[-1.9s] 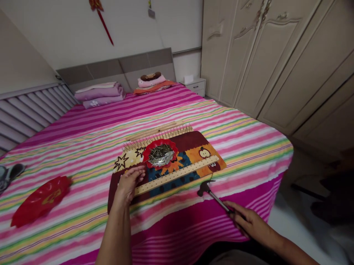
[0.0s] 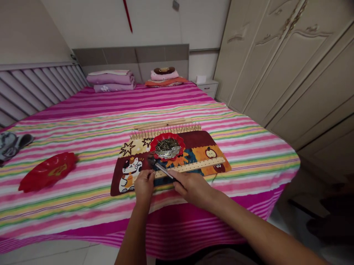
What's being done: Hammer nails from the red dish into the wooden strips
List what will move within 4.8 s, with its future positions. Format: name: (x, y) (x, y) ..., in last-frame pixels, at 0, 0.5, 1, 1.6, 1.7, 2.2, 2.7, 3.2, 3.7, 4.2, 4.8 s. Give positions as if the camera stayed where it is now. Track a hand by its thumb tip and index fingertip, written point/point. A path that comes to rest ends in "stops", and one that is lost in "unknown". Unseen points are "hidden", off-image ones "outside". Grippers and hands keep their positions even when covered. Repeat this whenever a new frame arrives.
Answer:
claw hammer with black grip: (168, 172) (198, 200) (226, 212) (223, 206) (223, 205) (223, 205) (223, 204) (224, 205) (225, 206) (221, 207) (183, 172)
wooden strip with rows of holes: (183, 169) (184, 168) (186, 167) (195, 165) stops
thin metal nail: hidden hidden hidden hidden hidden (163, 148) (157, 157) (164, 166) (165, 166) (167, 168) (166, 169)
right hand: (176, 183)/(166, 169) (213, 216)/(198, 200) (236, 226)/(224, 212) (234, 220)/(224, 207) (234, 220)/(224, 207) (233, 218)/(224, 206) (233, 218)/(224, 206) (233, 217)/(224, 205) (233, 218)/(224, 206) (231, 222)/(220, 207) (192, 184)/(182, 170)

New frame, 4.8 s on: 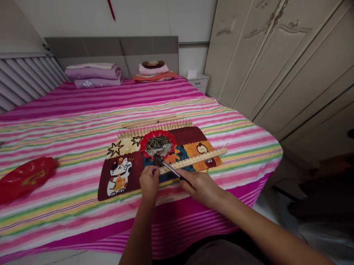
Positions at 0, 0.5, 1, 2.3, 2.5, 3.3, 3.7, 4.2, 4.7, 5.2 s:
claw hammer with black grip: (174, 171) (210, 202) (213, 199) (212, 201) (204, 198) (203, 198) (212, 198) stops
left hand: (158, 168)/(160, 169) (151, 159)/(150, 158) unknown
right hand: (183, 181)/(173, 169) (222, 215)/(210, 202) (221, 209)/(213, 198) (221, 212)/(211, 200) (215, 211)/(203, 197) (216, 211)/(202, 197) (220, 207)/(211, 198) stops

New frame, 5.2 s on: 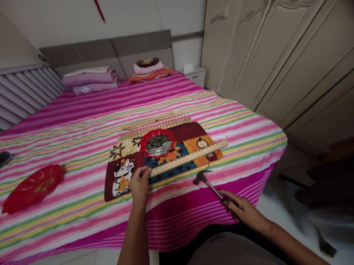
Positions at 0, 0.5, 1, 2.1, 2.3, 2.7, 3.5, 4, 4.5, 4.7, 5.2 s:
claw hammer with black grip: (216, 191) (199, 186) (163, 173) (215, 190) (215, 190) (215, 191) (215, 192) (168, 175) (177, 183) (204, 193) (215, 190)
left hand: (150, 168)/(148, 168) (150, 170)/(151, 171) (151, 170)/(151, 173) (156, 149)/(154, 149) (156, 145)/(154, 148) (140, 165)/(138, 166) (146, 170)/(145, 170) (147, 171)/(147, 171) (148, 172)/(147, 171) (145, 170)/(144, 168) (155, 152)/(156, 153)
right hand: (223, 201)/(216, 190) (209, 198)/(198, 185) (174, 182)/(161, 169) (223, 199)/(215, 190) (224, 199)/(215, 191) (223, 200)/(216, 191) (222, 204)/(215, 193) (181, 186)/(168, 174) (190, 194)/(177, 180) (218, 205)/(204, 193) (223, 198)/(214, 189)

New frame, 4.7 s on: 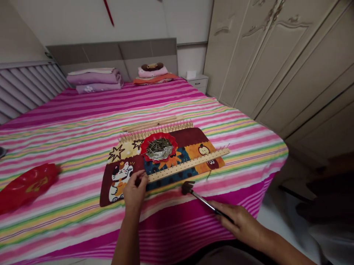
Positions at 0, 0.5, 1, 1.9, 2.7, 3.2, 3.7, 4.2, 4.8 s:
claw hammer with black grip: (206, 203) (216, 199) (216, 199) (216, 200) (217, 200) (189, 190) (155, 181) (158, 177) (203, 212)
left hand: (146, 174)/(145, 172) (156, 156)/(157, 157) (148, 156)/(149, 158) (135, 179)/(133, 183) (140, 176)/(140, 175) (144, 176)/(143, 177) (143, 178)/(144, 179) (143, 178)/(144, 178) (148, 184)/(146, 175)
right hand: (220, 216)/(205, 202) (225, 209)/(215, 199) (225, 210)/(215, 200) (224, 210)/(215, 199) (224, 210)/(217, 199) (200, 204)/(189, 190) (166, 190)/(155, 178) (170, 190)/(158, 178) (217, 229)/(201, 213)

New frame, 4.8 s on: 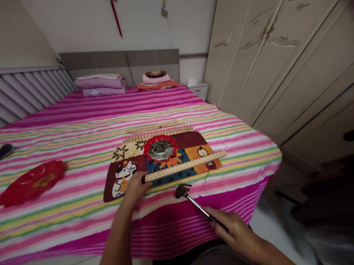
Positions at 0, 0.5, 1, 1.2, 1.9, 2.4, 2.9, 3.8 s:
claw hammer with black grip: (200, 208) (213, 210) (217, 205) (218, 202) (218, 198) (221, 196) (222, 198) (231, 176)
wooden strip with rows of holes: (185, 166) (170, 170) (153, 174) stops
right hand: (211, 223)/(198, 208) (225, 227)/(212, 213) (225, 217)/(216, 206) (226, 213)/(217, 203) (229, 209)/(218, 203) (233, 208)/(221, 201) (236, 212)/(223, 204) (240, 188)/(229, 176)

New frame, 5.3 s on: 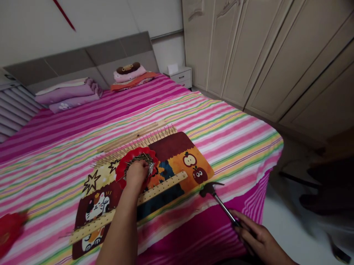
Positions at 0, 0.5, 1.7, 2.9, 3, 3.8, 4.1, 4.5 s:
claw hammer with black grip: (225, 208) (224, 209) (224, 209) (224, 210) (225, 210) (225, 210) (207, 195) (207, 194)
thin metal nail: hidden (141, 168) (143, 179) (176, 177) stops
left hand: (146, 167)/(148, 168) (141, 168)/(142, 169) (138, 183)/(140, 175) (175, 179)/(176, 176) (176, 179)/(177, 175) (178, 178)/(180, 178) stops
right hand: (234, 225)/(223, 210) (233, 224)/(224, 208) (233, 226)/(225, 210) (233, 226)/(225, 208) (233, 226)/(225, 208) (234, 228)/(223, 208) (221, 215)/(206, 192) (224, 217)/(208, 194)

